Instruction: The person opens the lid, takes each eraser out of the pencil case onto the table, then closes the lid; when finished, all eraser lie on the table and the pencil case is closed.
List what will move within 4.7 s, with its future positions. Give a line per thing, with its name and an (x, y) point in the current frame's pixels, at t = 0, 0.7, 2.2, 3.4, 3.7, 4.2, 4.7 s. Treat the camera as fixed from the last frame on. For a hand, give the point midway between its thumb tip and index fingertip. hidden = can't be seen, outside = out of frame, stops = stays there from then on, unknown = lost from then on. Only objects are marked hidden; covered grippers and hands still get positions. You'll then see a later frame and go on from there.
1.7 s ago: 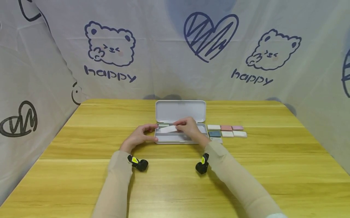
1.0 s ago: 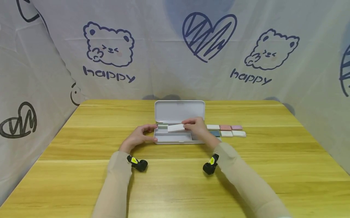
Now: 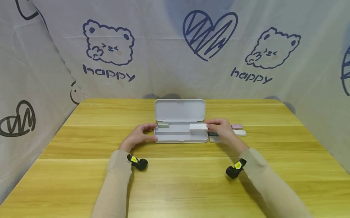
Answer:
long white eraser: (199, 127) (217, 130) (232, 139) stops
right hand: (203, 123) (219, 127) (234, 135) (235, 131) (227, 130) (214, 127) (201, 125)

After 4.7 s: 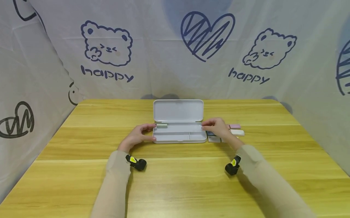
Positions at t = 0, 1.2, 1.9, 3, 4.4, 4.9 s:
light green eraser: (162, 125) (162, 125) (162, 125) (162, 126) (177, 126) (191, 128)
right hand: (199, 125) (170, 125) (164, 125) (164, 125) (180, 123) (193, 124)

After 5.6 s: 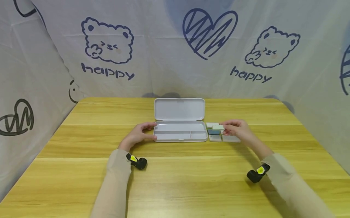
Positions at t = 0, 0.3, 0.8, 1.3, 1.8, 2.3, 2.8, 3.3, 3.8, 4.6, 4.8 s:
light green eraser: (218, 127) (230, 129) (244, 131) (247, 138) stops
right hand: (218, 125) (230, 126) (243, 129) (246, 135) (246, 136) (246, 134) (240, 127) (227, 121) (213, 117) (192, 108) (189, 106)

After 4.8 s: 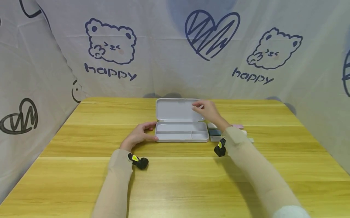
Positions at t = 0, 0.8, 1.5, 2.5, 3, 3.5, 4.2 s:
white hinged pencil case: (182, 121) (182, 121) (181, 121) (182, 129) stops
right hand: (190, 107) (182, 102) (182, 102) (185, 116) (184, 127) (184, 132) (184, 134)

